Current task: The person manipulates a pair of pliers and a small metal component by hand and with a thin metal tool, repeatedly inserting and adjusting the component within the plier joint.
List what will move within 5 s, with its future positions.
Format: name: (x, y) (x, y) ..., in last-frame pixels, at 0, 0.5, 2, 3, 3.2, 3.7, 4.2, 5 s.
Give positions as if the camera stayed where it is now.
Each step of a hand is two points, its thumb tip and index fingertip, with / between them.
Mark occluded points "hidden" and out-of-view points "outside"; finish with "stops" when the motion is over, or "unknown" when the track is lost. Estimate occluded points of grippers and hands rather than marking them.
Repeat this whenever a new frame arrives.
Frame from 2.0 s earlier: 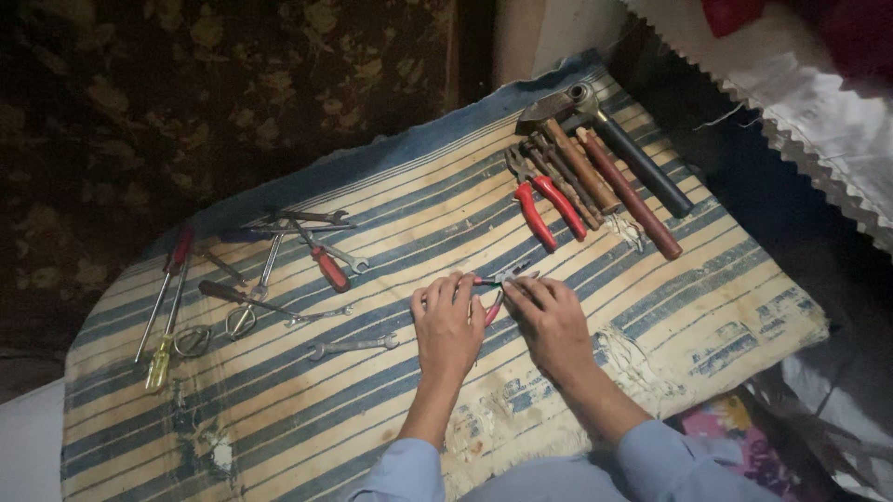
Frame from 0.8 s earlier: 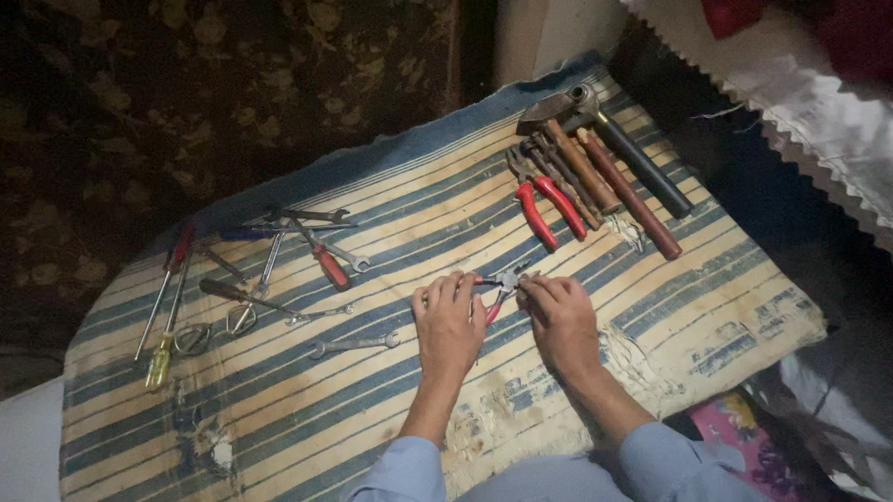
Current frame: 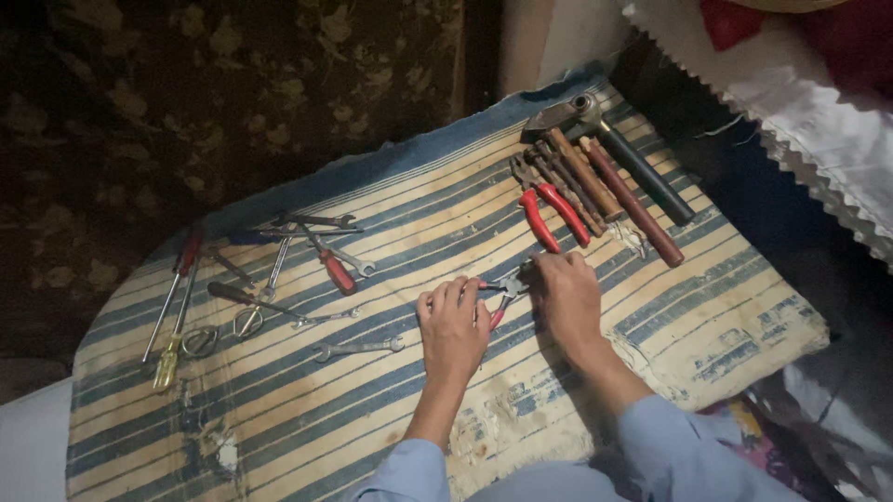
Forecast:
small dark gray piece: (530, 269) (523, 274) (520, 265) (505, 280) (490, 279) (512, 286) stops
right hand: (539, 289)/(532, 256) (535, 282)/(522, 266) (533, 270)/(519, 257) (517, 297)/(507, 274) (502, 295)/(490, 274) (517, 303)/(510, 280) (499, 322)/(490, 302) (514, 300)/(510, 281)

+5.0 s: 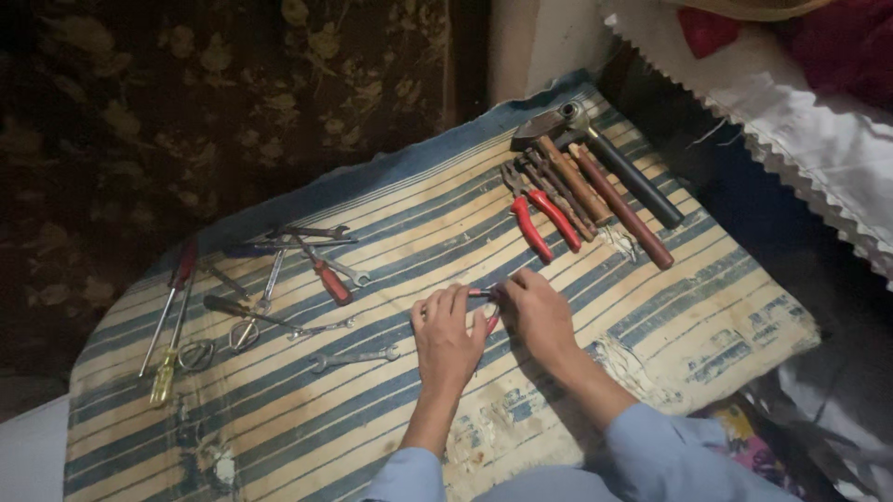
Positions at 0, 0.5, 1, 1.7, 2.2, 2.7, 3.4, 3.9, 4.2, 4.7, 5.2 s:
pliers with thin red handles: (487, 296) (497, 296) (492, 295) (491, 292) (480, 279) (473, 280) (485, 298) stops
small dark gray piece: (500, 291) (550, 275) (546, 274) (536, 276) (540, 277) (544, 272) (514, 289) (498, 304) (513, 294) (502, 299) (494, 311)
left hand: (481, 313)/(469, 288) (505, 329)/(487, 310) (494, 331)/(498, 311) (494, 295)/(479, 281) (476, 285)/(452, 252) (488, 316)/(465, 282) (492, 325)/(471, 285) stops
right hand: (506, 306)/(502, 287) (556, 280)/(556, 271) (543, 282)/(547, 272) (535, 288)/(536, 271) (537, 285)/(543, 270) (543, 281)/(547, 268) (520, 306)/(513, 287) (513, 326)/(497, 303) (522, 307)/(517, 284) (516, 322)/(501, 296) (501, 326)/(494, 302)

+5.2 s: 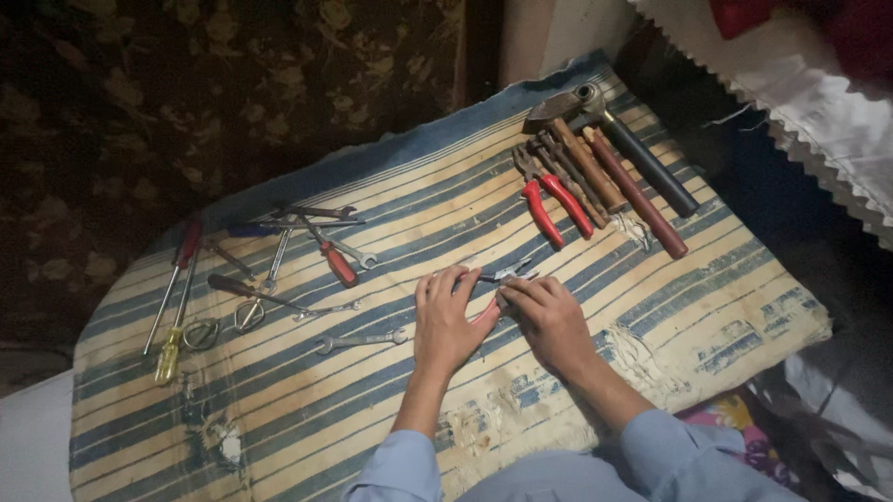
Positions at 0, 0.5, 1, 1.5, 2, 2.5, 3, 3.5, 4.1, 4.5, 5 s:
small dark gray piece: (504, 297) (523, 275) (515, 273) (510, 283) (509, 280) (498, 286) (495, 292) (491, 292) (491, 289) (501, 281) (514, 271)
right hand: (510, 312)/(504, 288) (529, 285)/(525, 261) (521, 285)/(515, 267) (514, 295)/(508, 274) (522, 297)/(509, 269) (507, 306)/(496, 279) (508, 315)/(495, 282) (499, 312)/(489, 283) (502, 321)/(490, 285) (496, 304)/(484, 277) (526, 285)/(516, 258)

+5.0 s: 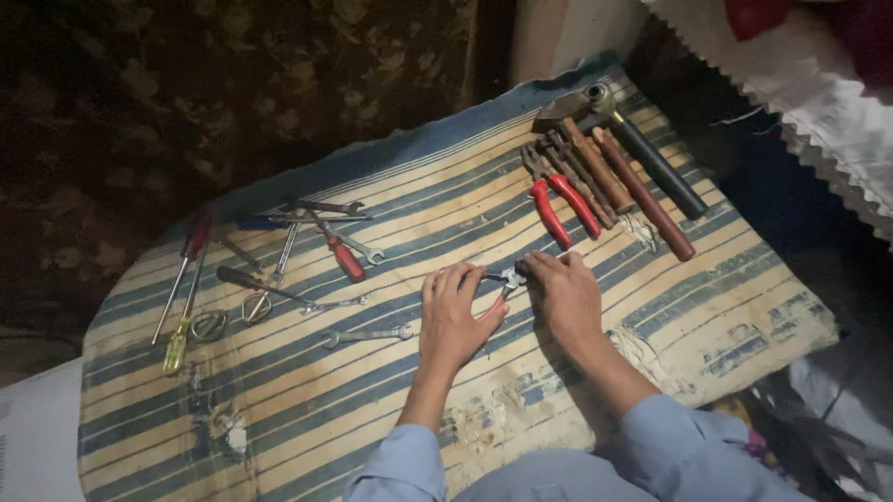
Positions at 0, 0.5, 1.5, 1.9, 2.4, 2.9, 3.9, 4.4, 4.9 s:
small dark gray piece: (525, 266) (516, 280) (540, 278) (538, 281) (548, 274) (566, 274) (517, 259) (529, 255) (531, 255)
left hand: (505, 309)/(483, 273) (506, 308)/(484, 272) (505, 309)/(484, 273) (507, 310)/(485, 268) (492, 289)/(469, 273) (486, 286)/(478, 275) (514, 275)/(500, 265) stops
right hand: (537, 281)/(527, 254) (520, 297)/(513, 274) (547, 306)/(539, 270) (553, 297)/(542, 274) (559, 288)/(552, 270) (565, 280)/(567, 263) (523, 293)/(520, 266) (537, 278)/(533, 249) (540, 289)/(532, 253)

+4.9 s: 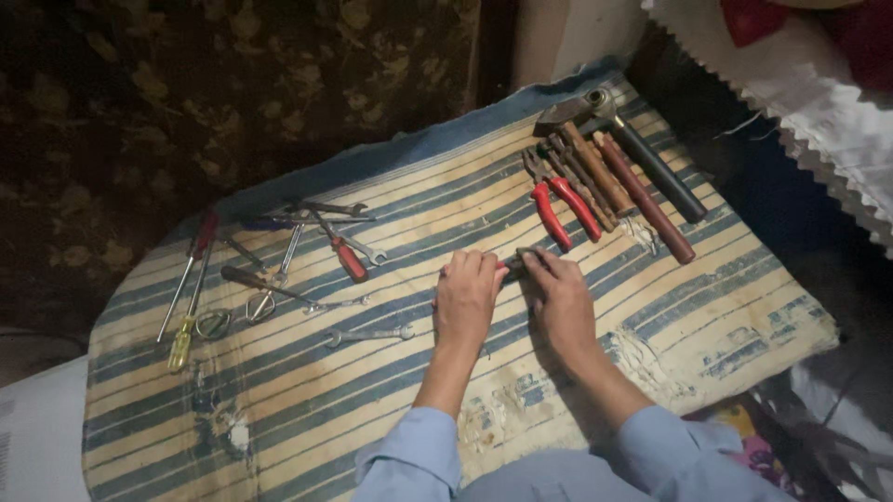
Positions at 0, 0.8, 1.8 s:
small dark gray piece: (526, 255) (517, 257) (544, 257)
left hand: (509, 275)/(495, 264) (510, 271)/(495, 265) (489, 283)/(484, 267)
right hand: (535, 289)/(526, 253) (530, 298)/(518, 256) (559, 279)/(553, 255)

